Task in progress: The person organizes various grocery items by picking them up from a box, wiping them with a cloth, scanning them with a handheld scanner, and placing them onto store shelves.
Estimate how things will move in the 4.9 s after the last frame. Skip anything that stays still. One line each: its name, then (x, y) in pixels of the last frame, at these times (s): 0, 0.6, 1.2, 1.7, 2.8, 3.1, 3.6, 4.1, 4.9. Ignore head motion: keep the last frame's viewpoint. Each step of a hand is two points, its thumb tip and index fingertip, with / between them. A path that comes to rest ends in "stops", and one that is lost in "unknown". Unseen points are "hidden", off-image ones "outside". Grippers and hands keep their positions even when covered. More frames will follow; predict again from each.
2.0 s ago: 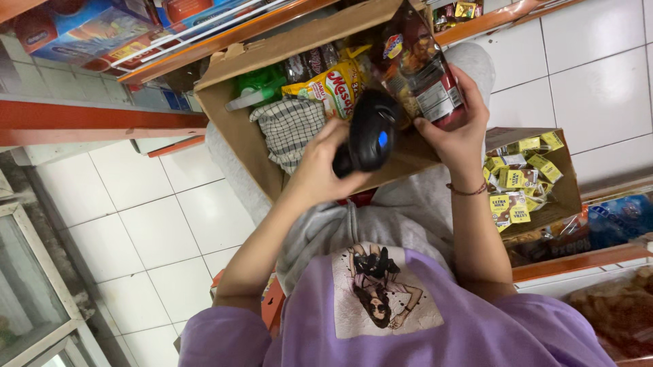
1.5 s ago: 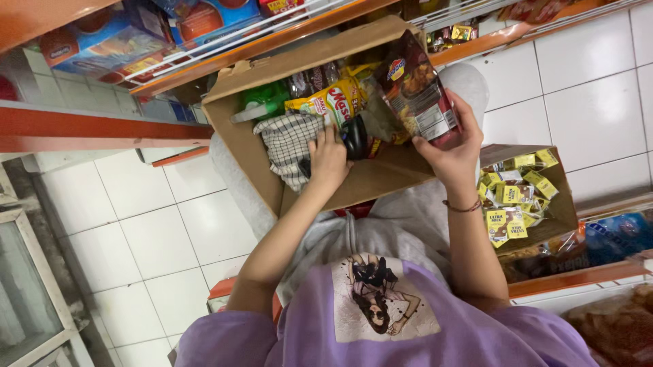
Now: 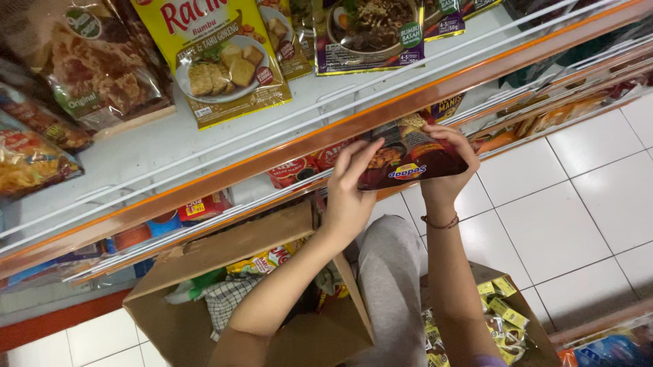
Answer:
black handheld barcode scanner: hidden hidden hidden hidden (307, 308) (281, 332) hidden hidden hidden
dark red Sedaap soy sauce pouch: (410, 155) (397, 137) (377, 137) stops
red ABC soy sauce pouch: (304, 338) (304, 338) (304, 338) (304, 338) (304, 338) (303, 332) (302, 323) (285, 362) outside
left hand: (368, 183)/(379, 141) (365, 160)/(355, 140) (382, 175)/(364, 153) (380, 198)/(373, 172) (303, 305)/(300, 296) (335, 325)/(328, 311) (311, 298)/(306, 301) (306, 337)/(307, 343) (269, 343)/(280, 344)
right hand: (421, 145)/(433, 135) (417, 127)/(415, 118) (402, 125)/(426, 120) (396, 158)/(417, 150) (359, 328)/(363, 326) (351, 332)/(355, 329) (347, 331)/(348, 327) (309, 342)/(316, 309) outside/(310, 337)

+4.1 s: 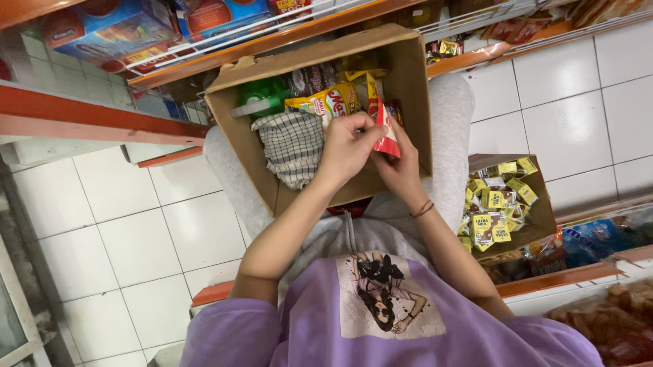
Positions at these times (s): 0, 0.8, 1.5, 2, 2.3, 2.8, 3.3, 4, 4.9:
red ABC soy sauce pouch: (383, 124) (405, 130) (458, 71) outside outside outside outside outside outside
left hand: (384, 130)/(381, 138) (377, 94)/(382, 104) (437, 111)/(426, 101) (535, 12)/(525, 7) outside outside outside outside outside
right hand: (372, 149)/(388, 114) (387, 183)/(386, 132) (447, 117)/(456, 83) (509, 45)/(539, 15) outside outside outside outside outside

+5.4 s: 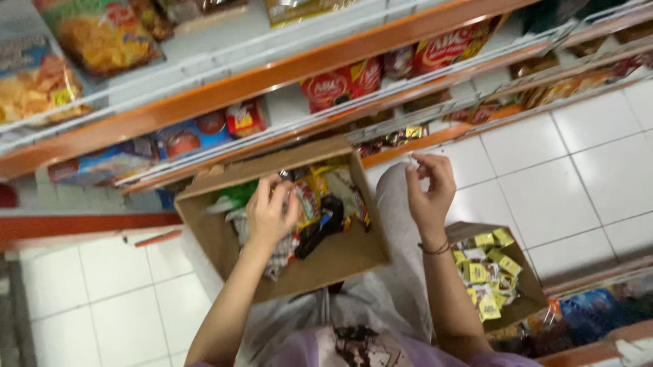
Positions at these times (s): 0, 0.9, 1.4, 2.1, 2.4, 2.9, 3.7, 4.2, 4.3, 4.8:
small yellow soy sauce pouch: hidden (333, 167) (320, 190) (327, 199) (337, 146) (329, 81) (317, 89) stops
left hand: (295, 190)/(291, 185) (323, 179)/(319, 164) (303, 183)/(306, 183) (311, 221)/(304, 212) (311, 163)/(305, 147) (302, 102)/(300, 82) (296, 104)/(288, 89) (296, 100)/(296, 97) (295, 99)/(295, 93) (298, 104)/(284, 94)
right hand: (409, 168)/(414, 156) (350, 222)/(348, 216) (338, 224)/(352, 193) (333, 208)/(336, 186) (331, 160)/(344, 128) (329, 94)/(345, 51) (318, 96)/(326, 66) (319, 91)/(326, 62) (318, 92)/(328, 67) (330, 88)/(341, 82)

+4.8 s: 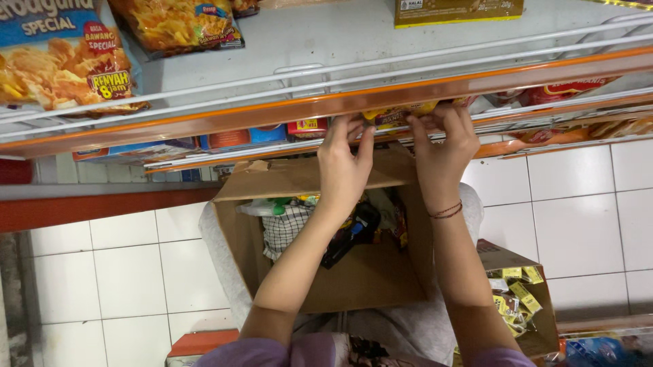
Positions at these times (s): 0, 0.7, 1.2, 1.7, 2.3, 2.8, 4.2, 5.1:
small yellow soy sauce pouch: (396, 115) (373, 116) (371, 118) (369, 117) (355, 126) (352, 128) hidden hidden
yellow Masako seasoning packet: (341, 211) (341, 211) (341, 211) (341, 211) (341, 211) (341, 211) (341, 211) (325, 215)
left hand: (370, 129)/(357, 114) (360, 133)/(340, 113) (359, 135)/(343, 115) (361, 133)/(338, 106) (360, 140)/(331, 113) (352, 139)/(326, 112) (305, 251)/(310, 229) (320, 243)/(309, 210)
right hand: (412, 117)/(429, 115) (399, 115)/(403, 111) (399, 115)/(406, 112) (397, 110)/(401, 109) (389, 115)/(394, 111) (394, 117)/(398, 117) (373, 240)/(369, 238) (343, 229)/(336, 220)

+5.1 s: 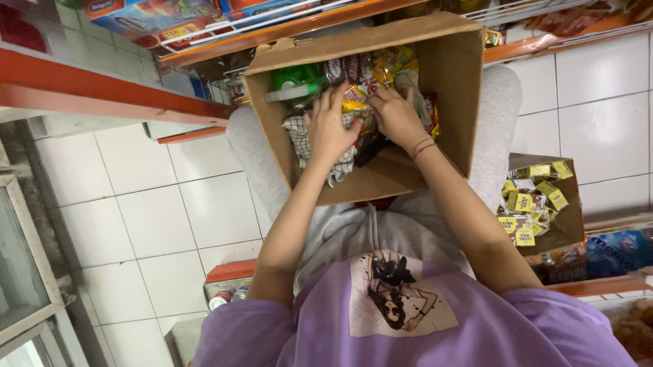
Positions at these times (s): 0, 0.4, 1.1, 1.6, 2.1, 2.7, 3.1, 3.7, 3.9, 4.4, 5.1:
red Sedaap pouch with yellow price strip: (432, 114) hidden hidden (426, 132) (435, 132) (462, 101) (458, 106) (445, 122) (430, 128) (418, 101) (424, 89)
olive green cloth: (410, 90) (410, 90) (410, 90) (410, 90) (413, 104) (424, 123) (428, 131) (417, 88) (404, 59) (438, 103) (433, 107)
yellow Masako seasoning packet: (357, 98) (361, 96) (365, 98) (367, 103) (381, 91) stops
left hand: (356, 122)/(343, 84) (354, 116)/(348, 105) (352, 113)/(344, 104) (349, 113)/(335, 90) (420, 155)/(422, 94) (433, 107)/(426, 96) (416, 136)/(407, 115) (456, 165)/(465, 123) (432, 127)/(430, 80) (449, 186)/(458, 134) (433, 155)/(458, 124)
right hand: (376, 113)/(368, 103) (415, 103)/(418, 91) (422, 104)/(428, 97) (416, 119)/(422, 117) (437, 126)/(434, 124) (500, 139)/(466, 89) (487, 101)/(449, 94) (457, 118)/(425, 104) (455, 116)/(415, 100) (454, 115)/(421, 95) (470, 104)/(430, 64)

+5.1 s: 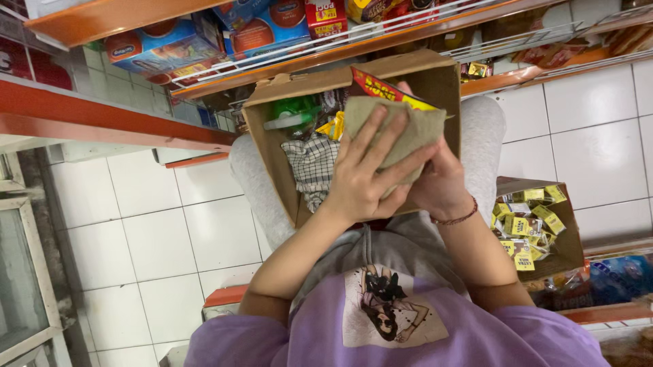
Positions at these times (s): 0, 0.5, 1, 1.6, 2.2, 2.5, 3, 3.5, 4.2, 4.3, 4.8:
red Sedaap pouch with yellow price strip: (398, 117) (437, 107) (415, 125) (433, 128) (409, 161) (410, 171) (440, 124) (424, 166) (398, 160) (396, 165) (391, 189)
olive green cloth: (394, 135) (355, 171) (363, 196) (385, 176) (370, 126) (377, 132) (352, 164) (327, 109) (318, 119) stops
black and white checkered cloth: (311, 168) (311, 168) (311, 168) (311, 168) (311, 168) (311, 168) (311, 168) (311, 168) (309, 170) (331, 175) (369, 156)
left hand: (410, 176)/(429, 148) (371, 203)/(373, 185) (377, 182)/(370, 139) (364, 203)/(393, 181) (393, 156)/(384, 113) (391, 168)/(406, 136) (356, 188)/(362, 172) (352, 148)/(339, 115) (312, 188)/(286, 147) (328, 201)/(315, 160) (380, 183)/(368, 146)
right hand: (438, 131)/(405, 95) (508, 98)/(463, 65) (473, 104)/(438, 80) (468, 126)/(436, 119) (426, 153)/(383, 140) (435, 128)/(398, 118) (512, 106)/(462, 86) (463, 147)/(438, 137) (424, 146)/(405, 137) (416, 153)/(398, 143) (406, 156)/(377, 153)

